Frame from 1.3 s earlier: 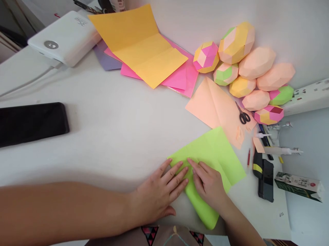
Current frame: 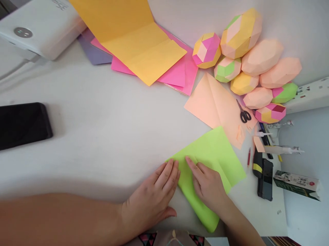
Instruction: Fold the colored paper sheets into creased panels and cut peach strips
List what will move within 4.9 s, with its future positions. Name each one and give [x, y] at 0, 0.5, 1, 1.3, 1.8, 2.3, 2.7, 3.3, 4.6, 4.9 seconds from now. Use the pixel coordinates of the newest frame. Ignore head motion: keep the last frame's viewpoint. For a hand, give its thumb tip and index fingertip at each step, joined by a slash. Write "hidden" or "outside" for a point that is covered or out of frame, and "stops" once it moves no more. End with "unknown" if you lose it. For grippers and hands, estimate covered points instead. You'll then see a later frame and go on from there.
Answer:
lime green paper sheet: [208, 172] [208, 173] [208, 172] [209, 173] [209, 173] [208, 174] [209, 175] [194, 159] [190, 157] [190, 158]
left hand: [177, 214]/[180, 173] [178, 213]/[179, 173] [178, 212]/[180, 173] [176, 211]/[178, 172] [174, 209]/[178, 174] [178, 208]/[180, 183] [176, 208]/[175, 176] [167, 185]/[165, 191] [178, 203]/[195, 196] [181, 207]/[196, 196]
right hand: [196, 173]/[185, 157] [195, 172]/[185, 155] [195, 171]/[184, 154] [195, 170]/[185, 154] [195, 170]/[184, 154] [195, 171]/[184, 154] [196, 172]/[187, 154] [220, 190]/[226, 178] [217, 195]/[215, 183] [215, 194]/[217, 183]

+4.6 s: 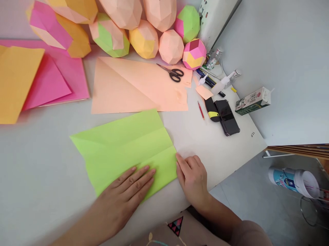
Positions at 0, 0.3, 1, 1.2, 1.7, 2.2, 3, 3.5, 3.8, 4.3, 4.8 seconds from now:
lime green paper sheet: [131, 152] [131, 153] [132, 152] [132, 152] [132, 153] [131, 153] [129, 155] [123, 156] [125, 153] [131, 151] [129, 146]
left hand: [143, 198]/[157, 181] [148, 200]/[158, 180] [147, 200]/[159, 180] [147, 200]/[159, 181] [147, 200]/[159, 181] [147, 198]/[158, 181] [135, 195]/[146, 178] [124, 205]/[139, 178] [125, 204]/[136, 170] [125, 205]/[135, 170] [124, 198]/[131, 181]
right hand: [180, 163]/[175, 154] [178, 164]/[177, 153] [178, 169]/[186, 172] [180, 168]/[185, 171] [186, 169]/[188, 157] [159, 185]/[177, 157] [163, 179]/[163, 178] [132, 203]/[139, 209] [137, 200]/[143, 205] [173, 172]/[183, 177] [162, 172]/[169, 173]

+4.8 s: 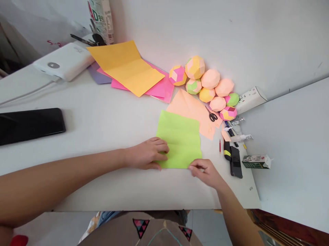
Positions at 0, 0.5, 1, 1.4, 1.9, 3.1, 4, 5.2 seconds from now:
lime green paper sheet: [179, 141] [178, 139] [179, 139] [177, 139] [178, 141] [179, 141] [178, 142] [187, 153]
left hand: [161, 169]/[165, 163] [151, 163]/[167, 161] [155, 164]/[168, 159] [153, 165]/[170, 156] [152, 164]/[169, 156] [154, 166]/[170, 154] [155, 169]/[172, 143] [159, 167]/[165, 168]
right hand: [190, 167]/[191, 172] [158, 170]/[164, 176] [161, 170]/[164, 176] [174, 170]/[181, 176] [204, 169]/[210, 175] [209, 166]/[213, 171] [190, 169]/[193, 151] [197, 202]/[191, 183]

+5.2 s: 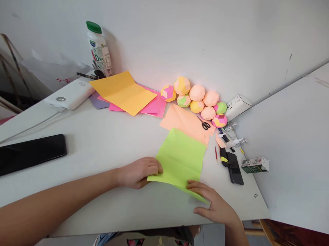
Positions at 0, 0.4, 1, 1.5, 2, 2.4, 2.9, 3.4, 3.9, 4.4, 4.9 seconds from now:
left hand: [154, 179]/[159, 180] [159, 170]/[161, 171] [159, 162]/[152, 166] [159, 162]/[160, 158] [157, 160]/[161, 154] [166, 199]/[175, 176] [163, 207]/[171, 179] [163, 206]/[168, 175] [162, 209]/[167, 176] stops
right hand: [194, 213]/[187, 194] [199, 188]/[193, 182] [199, 174]/[197, 172] [196, 170]/[200, 160] [175, 157]/[173, 150] [177, 160]/[167, 152] [174, 163]/[164, 156] [173, 162]/[164, 156] [168, 156]/[161, 150] stops

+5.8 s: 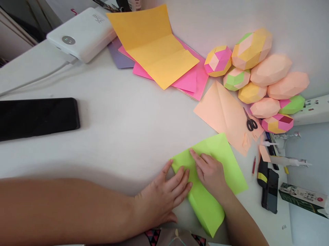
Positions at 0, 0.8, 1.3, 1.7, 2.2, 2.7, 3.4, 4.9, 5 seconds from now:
lime green paper sheet: [211, 178] [211, 179] [210, 179] [210, 180] [211, 179] [214, 181] [200, 163] [195, 163] [194, 162]
left hand: [179, 220]/[191, 187] [181, 211]/[180, 170] [181, 207]/[183, 173] [182, 203]/[187, 177] [179, 205]/[176, 168] [167, 184]/[163, 189] [178, 189]/[171, 195] unknown
right hand: [200, 161]/[189, 150] [200, 160]/[190, 149] [199, 161]/[190, 150] [200, 160]/[190, 150] [201, 161]/[189, 150] [215, 167]/[208, 150] [230, 193]/[230, 182] [223, 194]/[225, 188] [221, 195]/[226, 188]

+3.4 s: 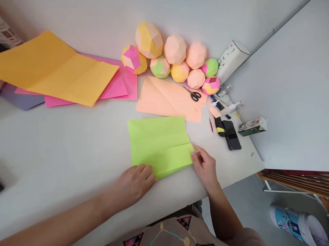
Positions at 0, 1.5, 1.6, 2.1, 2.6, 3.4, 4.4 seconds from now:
right hand: [193, 153]/[193, 145] [191, 157]/[192, 151] [190, 158]/[192, 151] [189, 164]/[194, 162] [192, 164]/[194, 169] [194, 162]/[196, 166] [192, 163]/[193, 169]

